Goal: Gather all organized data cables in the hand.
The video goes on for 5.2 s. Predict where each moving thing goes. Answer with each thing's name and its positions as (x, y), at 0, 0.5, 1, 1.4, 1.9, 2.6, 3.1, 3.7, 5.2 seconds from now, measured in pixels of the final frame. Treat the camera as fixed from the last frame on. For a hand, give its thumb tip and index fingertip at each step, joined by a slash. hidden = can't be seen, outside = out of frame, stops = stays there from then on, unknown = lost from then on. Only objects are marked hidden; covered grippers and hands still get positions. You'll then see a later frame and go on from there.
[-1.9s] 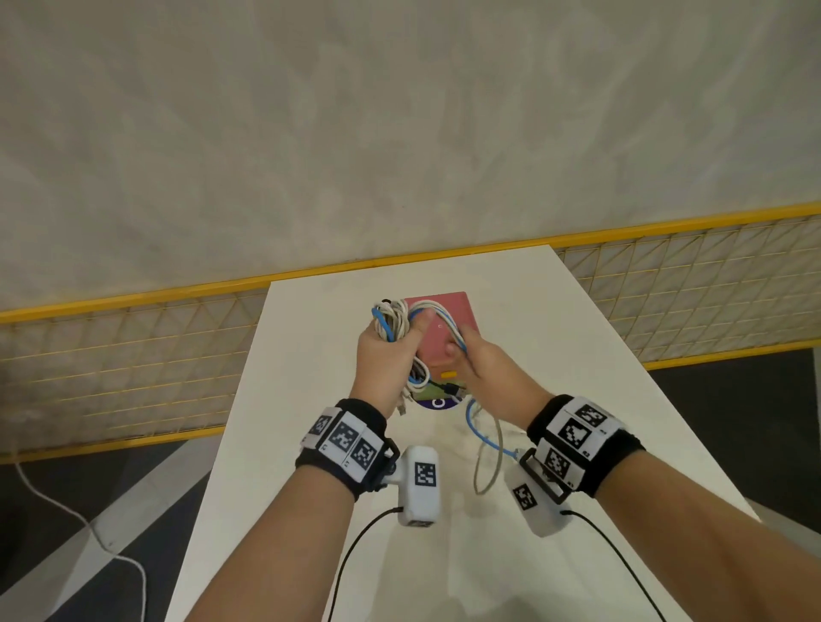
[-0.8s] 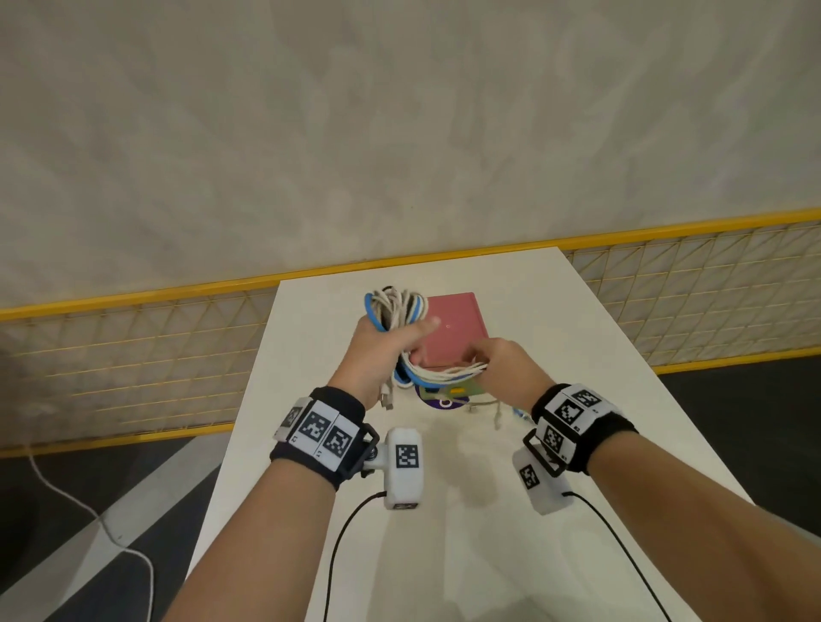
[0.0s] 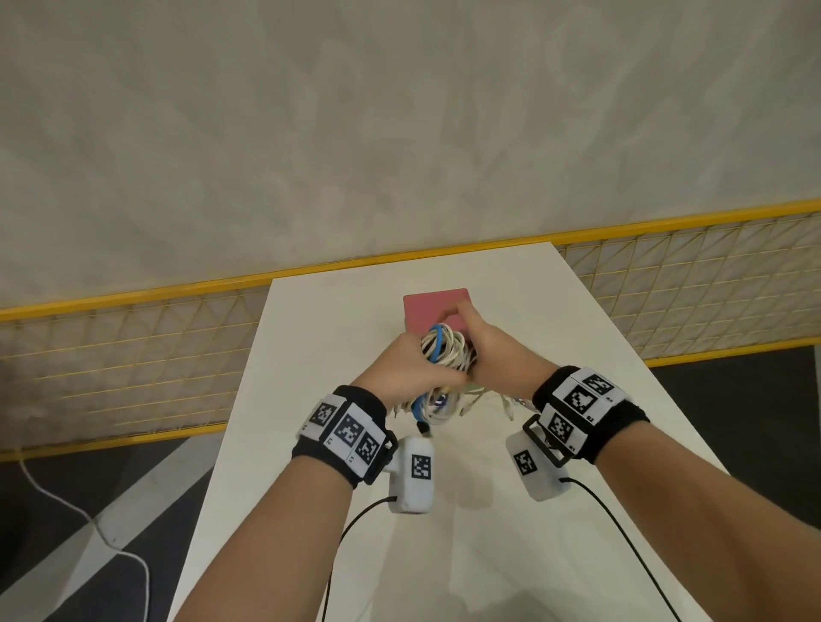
bundle of white and blue data cables: (441, 363) (430, 353) (416, 341) (389, 334) (403, 323) (427, 350) (427, 356) (423, 357) (392, 361)
left hand: (468, 379)/(463, 368) (452, 359)/(449, 356) (461, 320)/(432, 323) (413, 323)/(398, 319) (426, 307)/(404, 289) (452, 337)/(445, 331) (451, 345)/(447, 340) (450, 351)/(441, 344) (411, 365)/(400, 346)
right hand: (445, 373)/(437, 322) (460, 350)/(452, 328) (439, 346)/(439, 355) (434, 379)/(436, 344) (453, 327)/(423, 367) (456, 328)/(429, 341) (465, 327)/(451, 326) (449, 368)/(450, 348) (444, 354)/(427, 340)

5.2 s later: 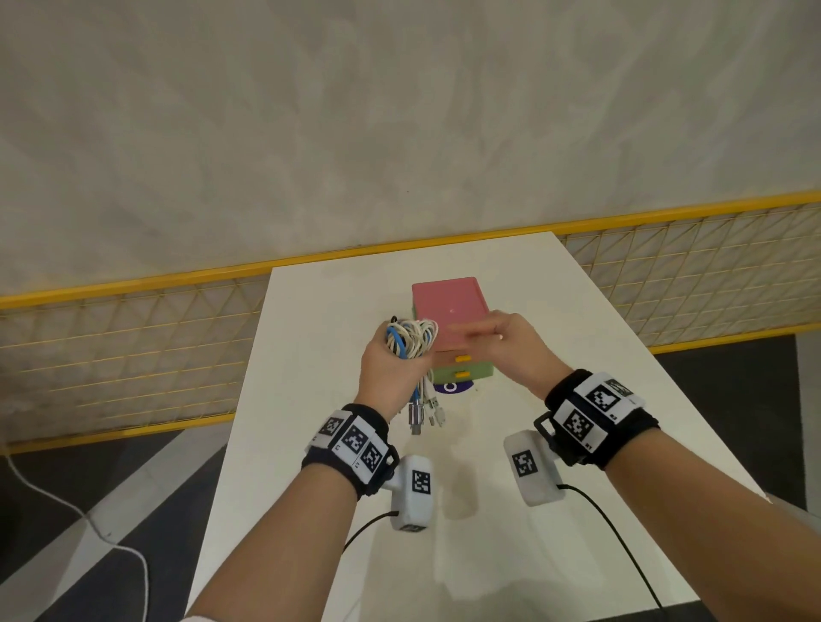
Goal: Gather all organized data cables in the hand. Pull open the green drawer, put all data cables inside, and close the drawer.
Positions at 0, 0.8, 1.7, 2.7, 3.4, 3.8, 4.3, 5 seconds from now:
bundle of white and blue data cables: (413, 349) (443, 368) (444, 371) (478, 380) (470, 381) (471, 374) (472, 377) (467, 388)
green drawer with yellow handle: (462, 372) (474, 367) (475, 393) (490, 383) stops
left hand: (433, 353)/(421, 333) (424, 381)/(444, 324) (432, 393)/(446, 325) (480, 403)/(463, 387) (482, 409)/(449, 381) (485, 405)/(447, 374) (480, 408)/(446, 373) (469, 401)/(456, 370)
right hand: (467, 340)/(449, 327) (469, 378)/(483, 366) (490, 380)/(503, 363) (494, 403)/(481, 372) (491, 404)/(473, 369) (490, 403)/(469, 371) (496, 405)/(471, 371) (500, 409)/(468, 379)

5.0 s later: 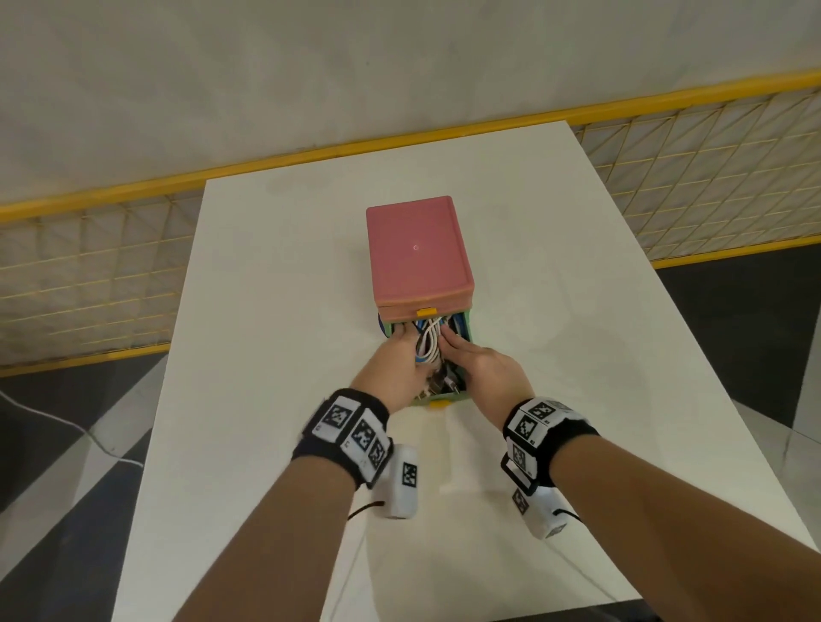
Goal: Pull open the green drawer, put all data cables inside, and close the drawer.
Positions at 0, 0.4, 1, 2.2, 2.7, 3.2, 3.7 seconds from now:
bundle of white and blue data cables: (431, 346) (429, 349) (433, 346) (420, 344) (414, 332) (425, 329) (425, 324)
green drawer with yellow handle: (439, 369) (439, 369) (439, 369) (419, 362) (419, 349) (431, 337) (429, 327)
left hand: (432, 363)/(420, 322) (418, 380)/(413, 332) (453, 375)/(420, 325) (384, 317)/(400, 270) (384, 329)/(400, 274) stops
right hand: (470, 370)/(433, 335) (453, 379)/(438, 340) (454, 379)/(436, 337) (453, 357)/(427, 321) (447, 345)/(430, 332) (451, 385)/(425, 364) (448, 349)/(428, 341)

